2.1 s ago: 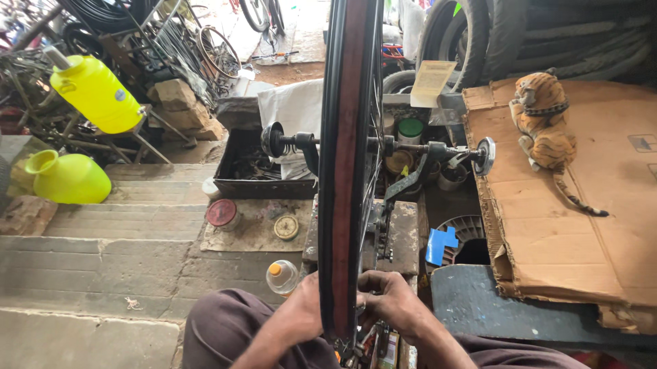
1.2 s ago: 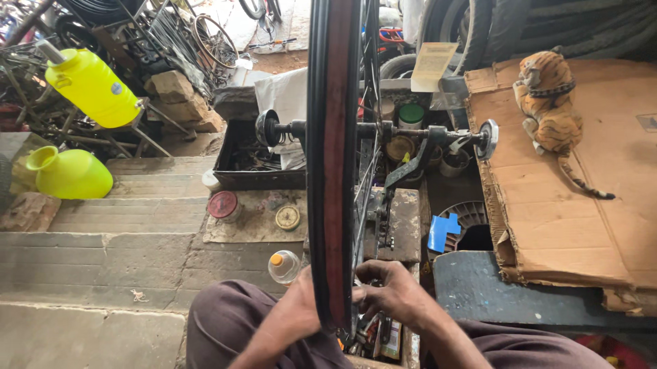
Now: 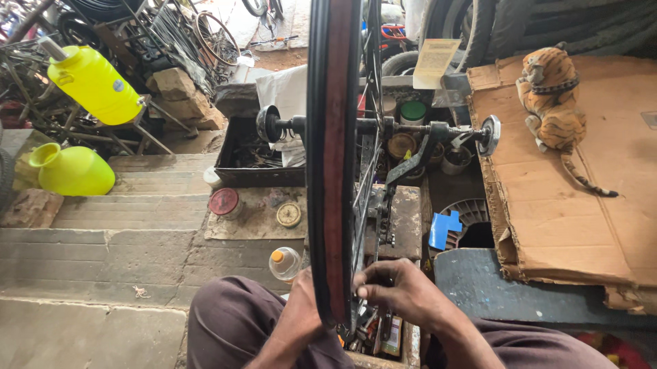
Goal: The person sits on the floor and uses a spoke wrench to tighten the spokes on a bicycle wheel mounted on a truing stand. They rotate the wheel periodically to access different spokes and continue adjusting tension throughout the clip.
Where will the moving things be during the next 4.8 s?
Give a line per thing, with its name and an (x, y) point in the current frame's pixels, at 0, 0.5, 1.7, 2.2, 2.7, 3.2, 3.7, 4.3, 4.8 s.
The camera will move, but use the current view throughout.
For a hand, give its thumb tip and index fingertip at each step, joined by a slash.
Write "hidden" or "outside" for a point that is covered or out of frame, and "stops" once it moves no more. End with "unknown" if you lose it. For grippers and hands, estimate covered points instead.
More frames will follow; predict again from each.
bicycle wheel with red rim tape: (337, 141) (345, 143) (371, 138) (364, 141) (370, 142) (323, 167) (308, 170) (303, 168) (298, 168)
small round metal spoke wrench: (356, 286) (364, 270) hidden (380, 268) (367, 277) (353, 286) stops
left hand: (355, 289)/(347, 287) (344, 280)/(342, 258) (350, 273)/(344, 261) (346, 267)/(350, 250) (348, 267)/(350, 256) (350, 277)/(356, 276) (349, 274)/(352, 273) (355, 270)/(344, 268) (350, 279)/(332, 270)
right hand: (360, 294)/(358, 291) (358, 267)/(356, 258) (366, 289)/(362, 285) (373, 264)/(368, 258) (371, 283)/(364, 271) (353, 290)/(348, 272) (353, 286)/(346, 276) (350, 286)/(347, 275) (356, 302)/(341, 280)

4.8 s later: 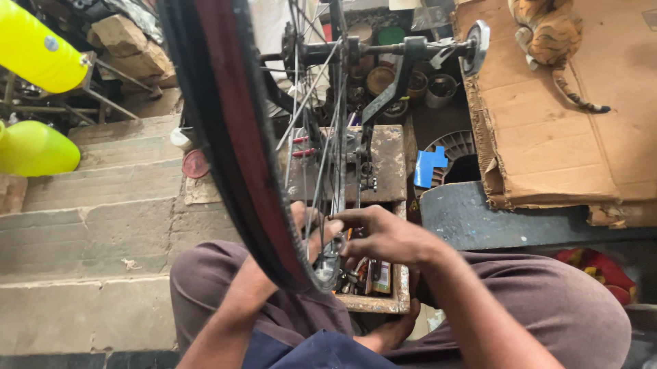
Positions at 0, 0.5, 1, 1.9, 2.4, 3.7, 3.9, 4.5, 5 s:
bicycle wheel with red rim tape: (262, 118) (257, 124) (258, 121) (253, 124) (256, 123) (325, 103) (359, 88) (281, 107) (271, 101)
small round metal spoke wrench: (338, 241) (333, 242) (337, 238) (335, 215) (333, 224) hidden hidden (343, 209) (327, 222)
left hand: (333, 230)/(314, 223) (334, 226)/(331, 225) (341, 226)/(340, 220) (317, 212)/(312, 194) (320, 212)/(318, 198) (319, 216)/(319, 209) (337, 213)/(332, 213) (315, 226)/(321, 217) (313, 213)/(323, 219)
right hand: (341, 252)/(326, 232) (336, 256)/(320, 230) (338, 239)/(331, 222) (341, 226)/(339, 220) (341, 224)/(337, 219) (356, 253)/(350, 227) (358, 234)/(355, 231) (337, 206)/(332, 196) (335, 223)/(323, 209)

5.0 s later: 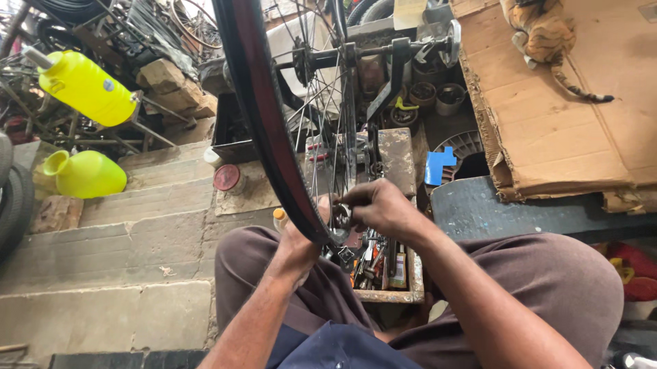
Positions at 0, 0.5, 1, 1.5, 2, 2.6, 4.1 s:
bicycle wheel with red rim tape: (287, 108) (268, 120) (263, 118) (262, 120) (260, 127) (253, 130) (345, 90)
small round metal spoke wrench: (341, 214) (339, 224) (351, 215) (364, 206) (347, 222) (340, 233) hidden
left hand: (327, 206)/(337, 213) (330, 222)/(328, 210) (347, 232)/(350, 224) (322, 202)/(323, 185) (332, 216)/(329, 201) (332, 206)/(342, 214) (356, 224)/(351, 221)
right hand: (347, 214)/(336, 203) (347, 229)/(346, 215) (368, 217)/(351, 194) (354, 209)/(350, 205) (353, 235)/(338, 208) (343, 231)/(337, 222) (361, 235)/(350, 222)

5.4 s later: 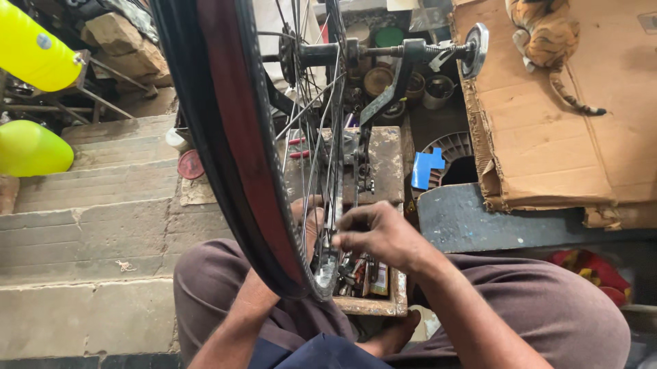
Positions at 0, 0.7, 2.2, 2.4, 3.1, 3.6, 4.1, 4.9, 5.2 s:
bicycle wheel with red rim tape: (262, 123) (257, 126) (353, 98) (367, 94) (361, 85) (352, 87) (320, 94) (369, 73) (367, 79)
left hand: (316, 216)/(317, 207) (318, 217)/(324, 211) (345, 233)/(349, 225) (341, 233)/(337, 227) (339, 225)/(336, 210) (337, 223)/(324, 190) (333, 236)/(321, 207) (348, 203)/(336, 202) (339, 213)/(336, 218)
right hand: (335, 237)/(333, 228) (341, 240)/(332, 216) (360, 245)/(350, 231) (356, 235)/(349, 227) (362, 247)/(356, 245) (343, 221)/(339, 209) (338, 221)/(339, 212) (362, 233)/(350, 218) (349, 225)/(346, 219)

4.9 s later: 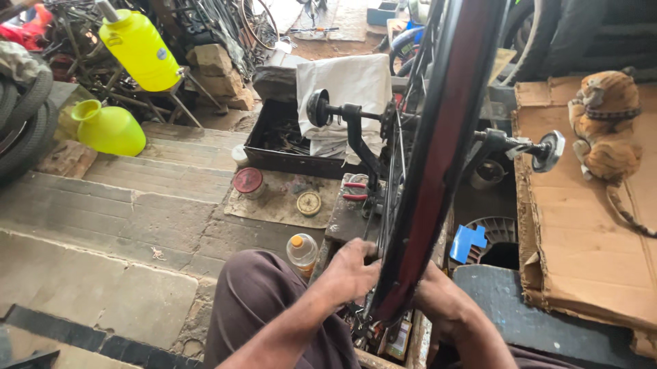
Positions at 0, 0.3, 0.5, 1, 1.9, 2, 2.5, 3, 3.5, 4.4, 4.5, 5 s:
bicycle wheel with red rim tape: (436, 144) (433, 148) (428, 146) (448, 139) (369, 160) (371, 162) (350, 159) (391, 146) (474, 119) (476, 125) (477, 124) (468, 127)
small round metal spoke wrench: hidden hidden hidden hidden (375, 293) (377, 291) (371, 289) (385, 286) (393, 273) (391, 271) stops
left hand: (388, 253)/(374, 249) (379, 260)/(373, 264) (378, 259)/(367, 264) (387, 265)/(376, 258) (377, 284)/(369, 273) (381, 282)/(372, 272) (379, 273)/(370, 274) (374, 283)/(367, 274) (398, 270)/(378, 263) (390, 259)/(383, 245) (391, 258)/(384, 245) (384, 251)/(382, 251)
right hand: (394, 286)/(385, 268) (383, 274)/(380, 269) (384, 282)/(378, 275) (398, 293)/(388, 274) (371, 293)/(366, 279) (380, 298)/(373, 277) (372, 300)/(364, 271) (380, 294)/(368, 272) (409, 290)/(402, 279) (398, 270)/(401, 262) (401, 267)/(399, 258) (394, 288)/(398, 278)

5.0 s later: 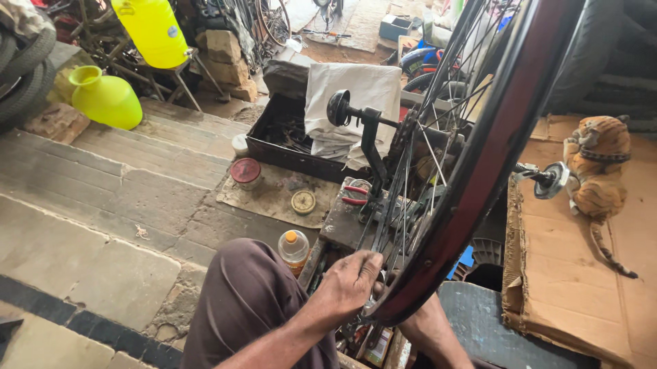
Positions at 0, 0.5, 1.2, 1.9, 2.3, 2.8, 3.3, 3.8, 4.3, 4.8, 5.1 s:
bicycle wheel with red rim tape: (472, 149) (459, 153) (389, 167) (368, 169) (367, 172) (373, 176) (356, 172) (351, 175) (344, 173) (343, 170) (339, 169)
small round metal spoke wrench: (378, 281) (373, 285) (369, 281) (366, 276) (366, 276) (369, 279) (369, 274) (365, 283) (376, 279) (364, 274) (359, 274)
left hand: (378, 257)/(375, 256) (366, 282)/(379, 279) (348, 290)/(355, 282) (353, 289)/(353, 268) (356, 292)/(356, 268) (357, 287)/(358, 275) (350, 292)/(350, 264) (353, 289)/(357, 261) (349, 287)/(354, 263) (353, 270)/(359, 254) (350, 266)/(357, 257)
right hand: (380, 295)/(385, 286) (401, 285)/(399, 294) (373, 284)/(372, 272) (367, 278)/(367, 260) (369, 282)/(370, 261) (371, 290)/(376, 273) (377, 275)/(373, 263) (370, 289)/(369, 267) (382, 281)/(375, 266) (372, 278)/(370, 263) (366, 280)/(363, 266)

